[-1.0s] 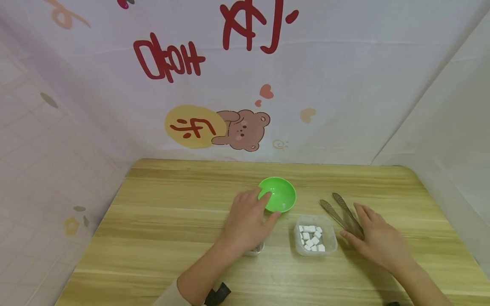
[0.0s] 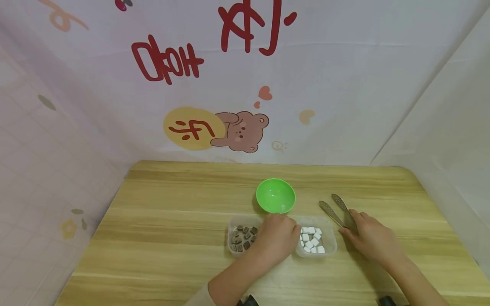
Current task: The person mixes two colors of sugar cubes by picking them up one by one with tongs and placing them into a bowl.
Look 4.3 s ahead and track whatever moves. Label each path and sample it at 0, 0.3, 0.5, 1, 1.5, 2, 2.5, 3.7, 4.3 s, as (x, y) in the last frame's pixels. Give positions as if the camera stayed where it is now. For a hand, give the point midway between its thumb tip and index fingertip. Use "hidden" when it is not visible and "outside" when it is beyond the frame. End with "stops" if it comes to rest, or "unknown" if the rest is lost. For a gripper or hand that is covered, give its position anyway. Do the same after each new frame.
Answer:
metal tongs: (350, 225) (350, 225) (351, 224) (361, 220) (369, 213) (372, 216) (366, 222) (332, 225) (325, 224)
right hand: (349, 222) (349, 223) (351, 223) (361, 221) (371, 216) (373, 218) (365, 226) (336, 226) (328, 227)

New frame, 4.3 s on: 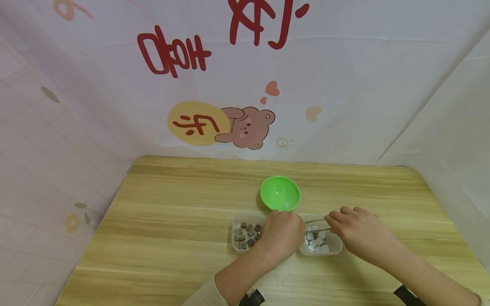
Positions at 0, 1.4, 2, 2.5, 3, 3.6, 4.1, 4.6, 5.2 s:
metal tongs: (331, 224) (351, 213) (326, 193) (330, 192) (345, 205) (344, 226) (337, 228) (334, 229) (344, 224)
white sugar cube: hidden (310, 215) (292, 193) (274, 198) stops
right hand: (334, 227) (356, 217) (328, 196) (334, 197) (349, 208) (350, 229) (341, 230) (341, 234) (344, 226)

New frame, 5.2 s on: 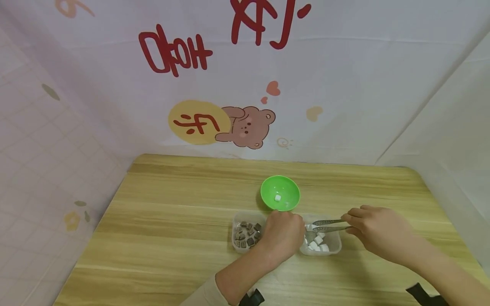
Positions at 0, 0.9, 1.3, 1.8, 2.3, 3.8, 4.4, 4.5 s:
metal tongs: (343, 224) (327, 196) (326, 196) (345, 204) (352, 220) (333, 224) (345, 218) (347, 214)
white sugar cube: (309, 228) (294, 193) (277, 194) stops
right hand: (343, 226) (327, 200) (329, 201) (349, 207) (356, 222) (340, 230) (346, 220) (350, 217)

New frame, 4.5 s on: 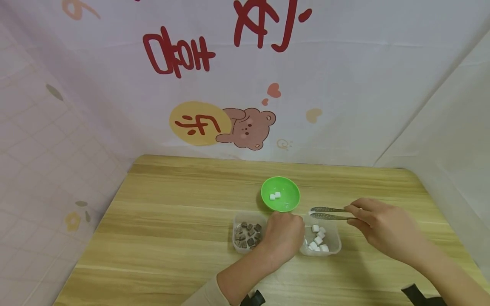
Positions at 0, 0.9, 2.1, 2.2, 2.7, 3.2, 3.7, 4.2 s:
metal tongs: (347, 214) (322, 200) (348, 214) (349, 216) (337, 225) (330, 226) (330, 225) (342, 224)
white sugar cube: (311, 212) (292, 197) (277, 197) stops
right hand: (350, 217) (325, 204) (352, 217) (352, 219) (338, 227) (336, 232) (334, 231) (344, 226)

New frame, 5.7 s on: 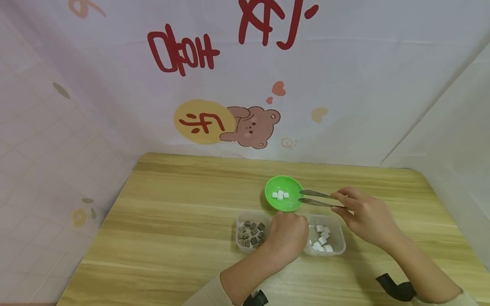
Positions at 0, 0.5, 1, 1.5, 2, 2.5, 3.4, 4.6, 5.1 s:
metal tongs: (331, 201) (342, 204) (356, 215) (351, 223) (342, 226) (339, 227) (346, 225) (335, 202) (328, 201)
white sugar cube: (320, 228) (320, 228) (320, 228) (320, 228) (320, 228) (319, 228) (316, 225) (303, 195) (284, 199)
right hand: (334, 204) (345, 206) (360, 218) (352, 224) (354, 230) (353, 234) (348, 230) (338, 207) (330, 206)

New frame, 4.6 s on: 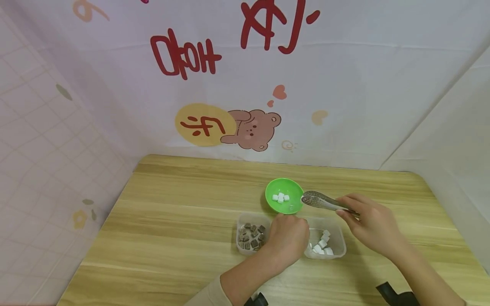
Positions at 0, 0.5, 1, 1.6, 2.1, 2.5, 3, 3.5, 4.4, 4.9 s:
metal tongs: (335, 205) (328, 204) (340, 207) (358, 220) (351, 232) (343, 236) (338, 238) (340, 236) (347, 216) (330, 201)
white sugar cube: (303, 198) (285, 202) stops
white sugar cube: hidden hidden hidden hidden hidden hidden hidden hidden (312, 211) (298, 196)
right hand: (339, 210) (331, 209) (343, 212) (360, 224) (353, 236) (346, 242) (341, 244) (341, 239) (352, 222) (333, 206)

